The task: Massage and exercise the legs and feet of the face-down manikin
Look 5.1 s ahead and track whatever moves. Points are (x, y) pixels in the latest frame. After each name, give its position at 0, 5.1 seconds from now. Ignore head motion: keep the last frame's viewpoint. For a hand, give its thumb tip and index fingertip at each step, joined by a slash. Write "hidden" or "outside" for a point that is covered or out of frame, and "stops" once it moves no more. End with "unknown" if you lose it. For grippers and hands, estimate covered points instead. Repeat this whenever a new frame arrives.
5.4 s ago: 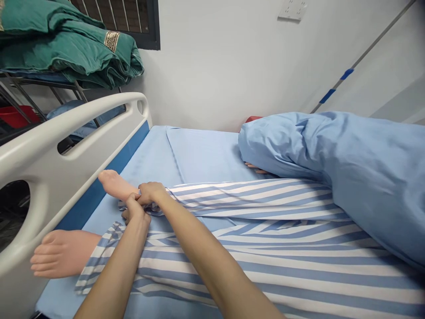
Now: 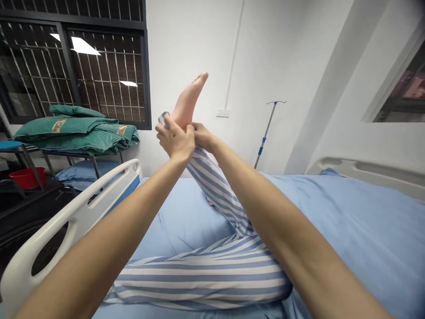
manikin leg in striped pajamas: (216, 186) (183, 231)
left hand: (186, 126)/(166, 114) (93, 302)/(89, 297)
right hand: (181, 131)/(179, 133) (105, 289)/(115, 260)

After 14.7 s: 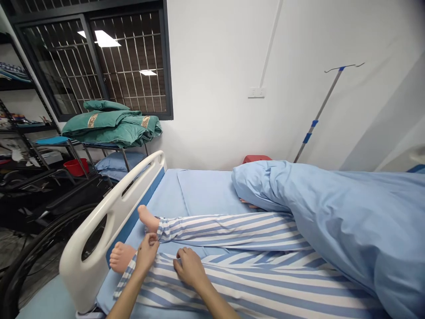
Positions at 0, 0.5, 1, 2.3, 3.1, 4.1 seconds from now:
right hand: (178, 260)/(178, 260) (178, 260)/(178, 259) (179, 261)/(179, 260) (180, 261)/(179, 259) (180, 262)/(179, 260) (203, 252)/(200, 252)

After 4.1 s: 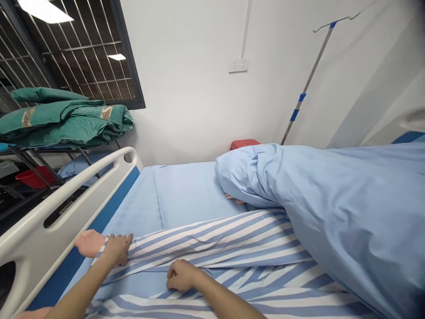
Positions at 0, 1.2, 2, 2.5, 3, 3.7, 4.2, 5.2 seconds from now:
manikin leg in striped pajamas: (199, 243) (207, 219) (223, 197) (211, 229) (232, 195) (215, 217) (216, 223) (219, 212)
left hand: (122, 261)/(133, 240) (138, 236)/(143, 217) (157, 236)/(160, 218) (125, 234)/(135, 212) (180, 249)/(175, 230) (127, 233)/(133, 211) (124, 242)/(130, 219) (137, 239)/(140, 220)
right hand: (173, 286)/(170, 286) (190, 232)/(188, 226) (212, 217)/(210, 210) (188, 242)/(184, 241) (225, 220)/(225, 206) (201, 229)/(199, 225) (199, 232)/(196, 227) (207, 227)/(204, 222)

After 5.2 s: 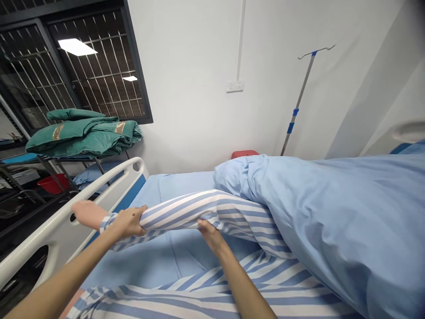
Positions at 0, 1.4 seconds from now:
manikin leg in striped pajamas: (207, 208) (198, 231)
left hand: (143, 230)/(146, 216) (142, 240)/(148, 228)
right hand: (199, 221)/(197, 218) (185, 237)/(184, 237)

